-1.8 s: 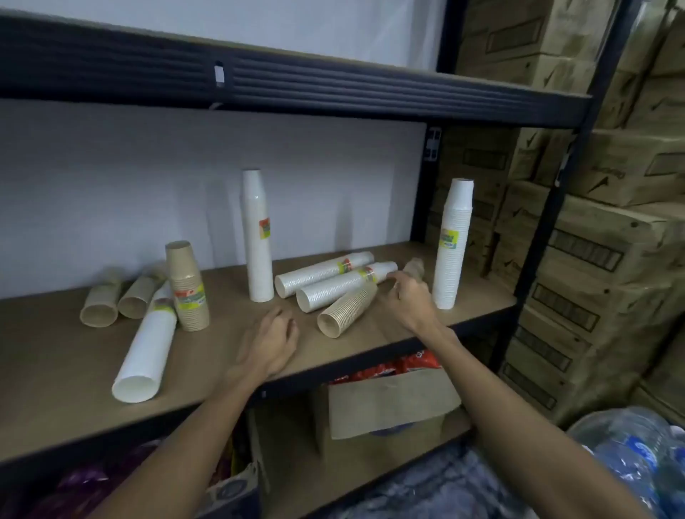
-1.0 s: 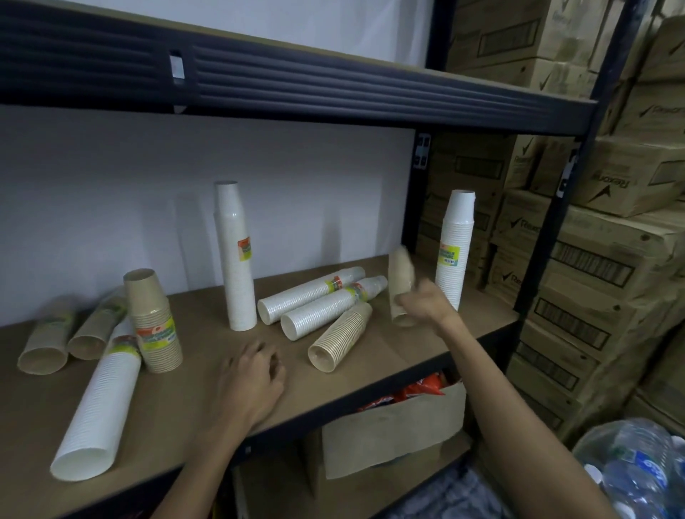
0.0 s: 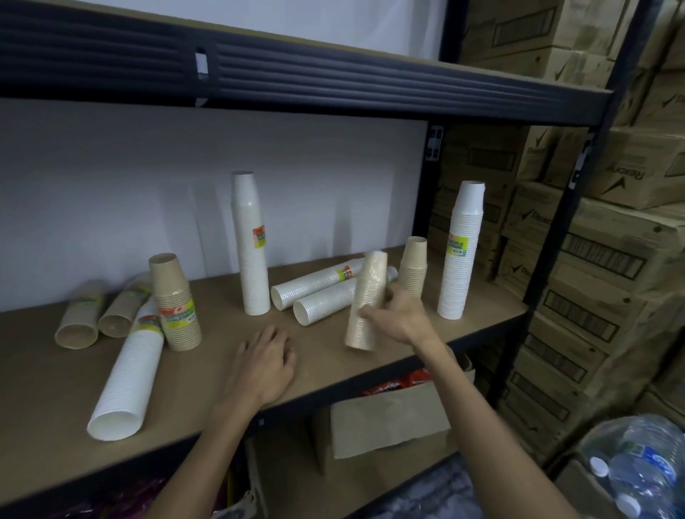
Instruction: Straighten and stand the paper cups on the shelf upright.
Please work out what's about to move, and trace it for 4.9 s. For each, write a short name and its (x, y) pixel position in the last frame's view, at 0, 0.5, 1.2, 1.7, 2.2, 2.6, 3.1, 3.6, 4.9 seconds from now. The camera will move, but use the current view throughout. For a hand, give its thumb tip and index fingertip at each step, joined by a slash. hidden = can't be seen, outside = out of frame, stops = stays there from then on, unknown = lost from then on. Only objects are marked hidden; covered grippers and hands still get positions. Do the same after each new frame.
short brown paper cup stack: (367, 301) (395, 293) stops
tall white paper cup stack: (334, 299) (334, 299) (336, 321) (333, 297) (357, 238) (350, 237) stops
tall white paper cup stack: (319, 281) (319, 281) (319, 281) (319, 281) (319, 281) (319, 281) (324, 281) (310, 304) (303, 253)
left hand: (291, 345)/(290, 338) (285, 350)/(280, 331) (257, 347)/(261, 332) (259, 350)/(260, 331) (260, 350)/(260, 331) (261, 349)/(259, 331) (261, 350)/(260, 333) (260, 350)/(259, 333) (243, 361)/(244, 359)
right hand: (361, 308)/(376, 292) (392, 315)/(420, 292) (308, 312)/(323, 317) (319, 301)/(342, 285) (337, 279)/(361, 252) (336, 285)/(364, 265) (282, 288)/(284, 266) (287, 304)/(298, 326) (293, 328)/(307, 317)

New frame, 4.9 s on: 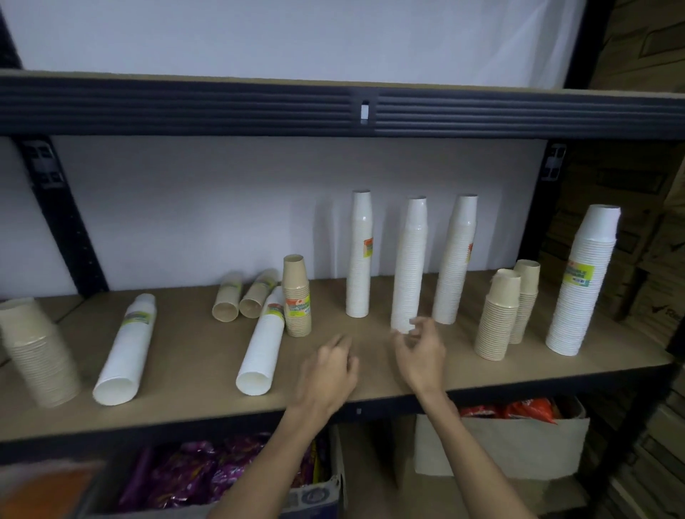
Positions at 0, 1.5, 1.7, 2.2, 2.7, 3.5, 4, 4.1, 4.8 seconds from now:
tall white paper cup stack: (263, 342) (295, 286) (285, 286) (283, 286) (283, 286) (282, 282) (333, 279) stops
short brown paper cup stack: (296, 295) (296, 295) (296, 295) (296, 295) (305, 294) (314, 292) stops
left hand: (349, 353)/(349, 352) (206, 365)/(209, 352) (208, 364)/(210, 351) (203, 365)/(204, 351) (205, 361)/(208, 349) stops
right hand: (393, 332)/(406, 325) (280, 338)/(296, 305) (274, 341)/(290, 307) (297, 341)/(312, 331) (300, 329)/(310, 298) (267, 356)/(291, 320) (319, 340)/(337, 321) (320, 340)/(337, 319) (236, 299)/(252, 276)

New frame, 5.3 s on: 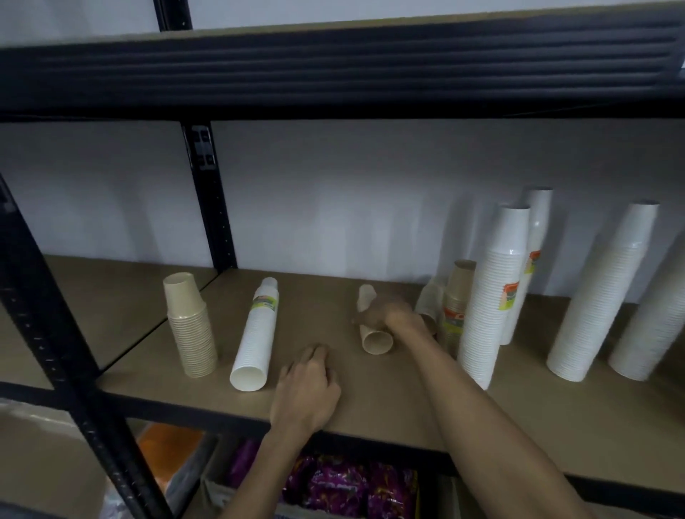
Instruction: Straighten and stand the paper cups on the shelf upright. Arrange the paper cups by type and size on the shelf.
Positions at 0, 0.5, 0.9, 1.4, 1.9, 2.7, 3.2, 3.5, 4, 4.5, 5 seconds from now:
short brown paper cup stack: (372, 320) (331, 283) stops
short brown paper cup stack: (429, 303) (429, 303) (431, 302) (368, 327) (375, 303) stops
tall white paper cup stack: (256, 334) (256, 334) (256, 334) (256, 334) (256, 334) (253, 336) (258, 263) stops
left hand: (329, 367)/(329, 350) (328, 366)/(322, 355) (328, 366)/(321, 360) (328, 367)/(323, 375) (328, 371)/(324, 378) (177, 364)/(177, 346) (176, 361)/(174, 341) (176, 361)/(175, 341) (167, 363)/(165, 341) stops
right hand: (356, 319)/(375, 313) (315, 303)/(333, 289) (394, 317)/(411, 296) (375, 352)/(391, 340) (355, 333)/(377, 324) (232, 333)/(262, 354) (250, 316)/(270, 298) (249, 324)/(278, 302) (161, 353)/(203, 327) (176, 346)/(197, 321) (190, 347)/(205, 311)

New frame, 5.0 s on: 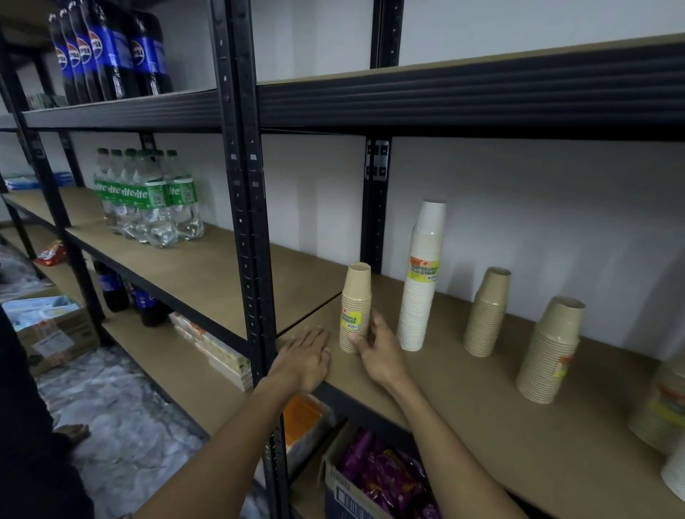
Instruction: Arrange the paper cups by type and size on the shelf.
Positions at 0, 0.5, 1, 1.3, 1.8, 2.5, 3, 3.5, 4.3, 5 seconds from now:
short brown paper cup stack: (487, 312) (487, 312) (487, 312) (487, 312) (488, 310) (461, 314) stops
short brown paper cup stack: (550, 350) (550, 350) (550, 350) (550, 350) (550, 350) (550, 350) (550, 350) (550, 350) (528, 342) (524, 338)
left hand: (329, 346)/(327, 326) (330, 343)/(327, 327) (325, 348)/(324, 335) (368, 381)/(372, 369) (428, 374)/(426, 350) (424, 371)/(427, 348) (424, 375)/(426, 352) (428, 383)/(424, 371) (479, 393)/(466, 360) (501, 404)/(501, 394)
right hand: (348, 337)/(363, 308) (399, 340)/(436, 312) (387, 344)/(421, 321) (451, 359)/(462, 348) (460, 342)/(507, 323) (441, 344)/(462, 330) (432, 342)/(460, 333) (450, 366)/(474, 342) (500, 381)/(531, 363) (509, 390)/(535, 370)

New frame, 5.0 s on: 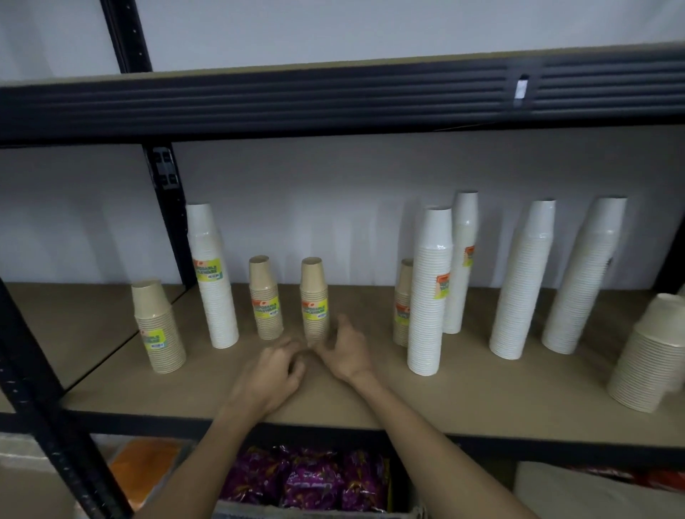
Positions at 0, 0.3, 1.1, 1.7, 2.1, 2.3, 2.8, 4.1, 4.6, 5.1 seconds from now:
tall white paper cup stack: (430, 291) (430, 291) (372, 291) (360, 286) stops
left hand: (302, 362)/(306, 353) (338, 363)/(338, 351) (325, 364)/(329, 342) (330, 362)/(331, 343) (333, 369)/(332, 351) (332, 369)/(332, 354) (397, 390)/(398, 381) (434, 378)/(434, 352) (436, 379)/(435, 352) (469, 368)/(459, 342)
right hand: (309, 347)/(329, 323) (395, 367)/(396, 364) (352, 364)/(378, 344) (342, 360)/(370, 337) (404, 342)/(432, 320) (397, 339)/(412, 318) (440, 345)/(449, 323) (425, 318)/(449, 307) (442, 341)/(463, 325) (500, 352)/(532, 311)

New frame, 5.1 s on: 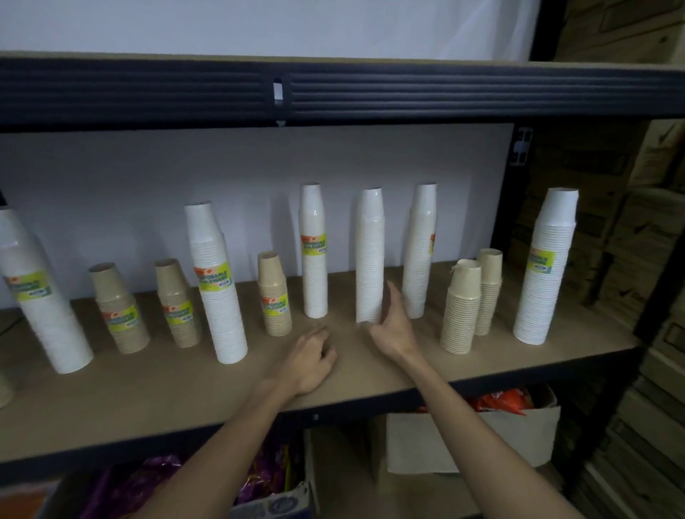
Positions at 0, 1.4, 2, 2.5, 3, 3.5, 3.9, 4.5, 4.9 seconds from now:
short brown paper cup stack: (461, 307) (461, 307) (461, 307) (461, 307) (461, 307) (461, 307) (461, 307) (447, 306) (445, 302)
left hand: (333, 344)/(328, 322) (339, 354)/(342, 344) (403, 341)/(399, 322) (401, 343)/(395, 316) (402, 343)/(398, 320) (404, 345)/(401, 325) (407, 344)/(406, 331) stops
right hand: (359, 325)/(386, 286) (344, 331)/(369, 307) (436, 202)/(435, 177) (425, 205)/(425, 183) (423, 207)/(423, 180) (443, 207)/(455, 170) (457, 342)/(480, 320) (428, 337)/(454, 308) (424, 339)/(450, 312)

